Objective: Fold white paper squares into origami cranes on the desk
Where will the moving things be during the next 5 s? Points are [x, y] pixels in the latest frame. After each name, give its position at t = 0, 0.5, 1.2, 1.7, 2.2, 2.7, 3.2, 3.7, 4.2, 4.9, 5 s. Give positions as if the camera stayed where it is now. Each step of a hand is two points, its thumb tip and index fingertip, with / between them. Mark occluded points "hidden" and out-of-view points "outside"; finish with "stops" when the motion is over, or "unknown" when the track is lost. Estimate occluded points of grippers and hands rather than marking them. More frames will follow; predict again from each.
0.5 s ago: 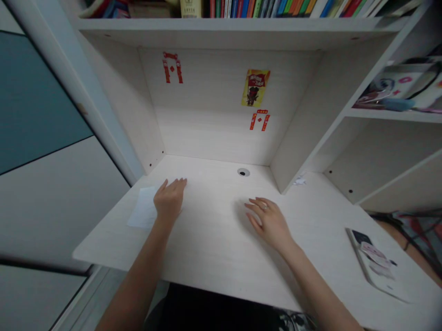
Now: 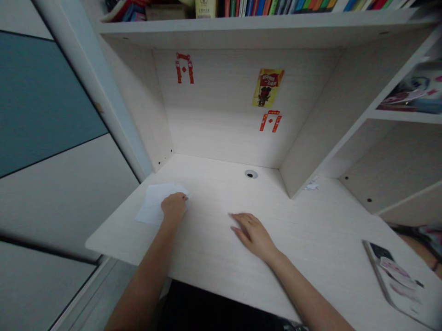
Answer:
small white paper square: [185, 195] [240, 199] [243, 201] [247, 200] [249, 201] [246, 206] stops
left hand: [185, 197]/[183, 198] [234, 192]/[235, 190] [236, 204]/[235, 193] [239, 204]/[240, 201] [244, 210]/[241, 194] [241, 206]/[244, 204] stops
right hand: [237, 229]/[231, 216] [247, 219]/[253, 198] [251, 214]/[252, 207] [258, 211]/[258, 211] [260, 208]/[262, 202] [256, 209]/[255, 204] stops

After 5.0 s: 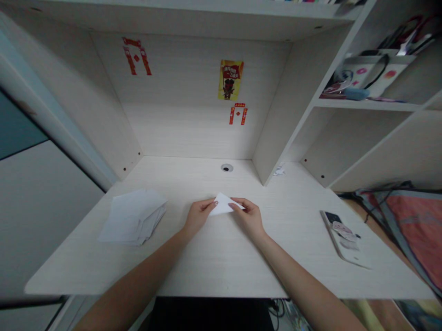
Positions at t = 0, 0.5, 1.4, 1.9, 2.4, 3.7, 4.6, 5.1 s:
left hand: [217, 203]/[221, 200] [217, 203]/[221, 200] [215, 202]/[217, 197] [217, 202]/[220, 199] [216, 201]/[218, 198] [213, 200]/[215, 196] [225, 210]/[226, 209] [222, 206]/[220, 215]
right hand: [232, 204]/[231, 201] [232, 204]/[231, 201] [225, 208]/[226, 216] [226, 208]/[227, 217] [231, 205]/[230, 214] [240, 199]/[235, 210] [235, 201]/[233, 209] [229, 207]/[231, 215]

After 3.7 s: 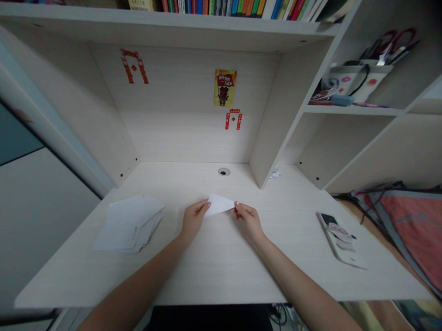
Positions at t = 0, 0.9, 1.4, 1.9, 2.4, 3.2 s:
left hand: [210, 204]/[213, 201] [223, 214]/[223, 213] [220, 211]/[217, 220] [217, 207]/[216, 216] [212, 204]/[214, 210] [205, 200]/[208, 205]
right hand: [237, 203]/[232, 214] [232, 205]/[231, 214] [226, 211]/[229, 220] [226, 211]/[229, 221] [226, 210]/[228, 220] [229, 209]/[230, 218]

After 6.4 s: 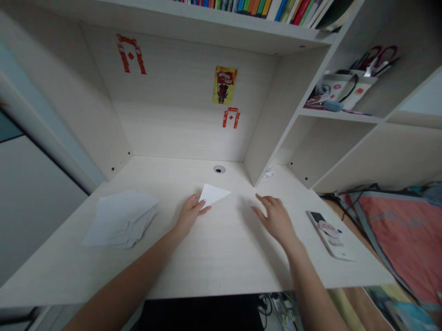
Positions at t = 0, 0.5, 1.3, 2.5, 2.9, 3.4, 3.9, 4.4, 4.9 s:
small white paper square: [211, 195] [211, 202] [210, 201] [214, 194] [213, 198] [211, 203] stops
right hand: [254, 209]/[256, 196] [219, 206]/[222, 192] [217, 213]/[214, 204] [226, 198]/[225, 202] [224, 201]/[224, 196] [220, 204]/[218, 197] stops

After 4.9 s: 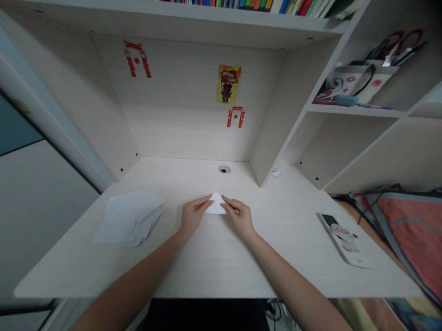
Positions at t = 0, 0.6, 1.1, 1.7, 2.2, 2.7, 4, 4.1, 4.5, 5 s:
left hand: [213, 202]/[212, 195] [213, 204]/[212, 196] [214, 203]/[213, 196] [215, 206]/[215, 204] [212, 202]/[213, 203] [212, 202]/[213, 202] [213, 202]/[214, 203] [213, 201]/[214, 203] [212, 201]/[212, 202] [211, 200]/[209, 203]
right hand: [224, 205]/[222, 198] [224, 205]/[221, 198] [225, 205]/[222, 198] [225, 203]/[224, 196] [221, 206]/[223, 214] [223, 204]/[221, 211] [229, 200]/[232, 204] [230, 200]/[232, 204] [234, 196]/[235, 204] [230, 197]/[224, 201]

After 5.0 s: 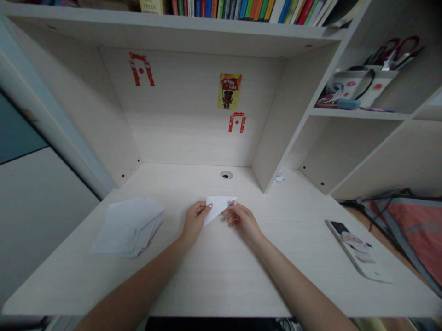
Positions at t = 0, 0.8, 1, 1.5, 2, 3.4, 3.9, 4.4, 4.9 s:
small white paper square: [217, 206] [223, 214] [221, 220] [219, 218] [216, 221] [201, 204] [212, 209] [213, 207] [220, 210]
left hand: [214, 207]/[212, 210] [221, 214]/[219, 213] [223, 215]/[223, 216] [220, 212]/[219, 216] [218, 209]/[218, 212] [195, 196]/[198, 195] [205, 201]/[210, 199] [210, 203]/[215, 199] [219, 212]/[219, 204]
right hand: [234, 203]/[227, 208] [230, 208]/[230, 216] [227, 212]/[227, 219] [223, 213]/[226, 223] [221, 217]/[225, 228] [240, 202]/[238, 209] [220, 223]/[220, 205] [227, 215]/[221, 206] [232, 208]/[230, 211]

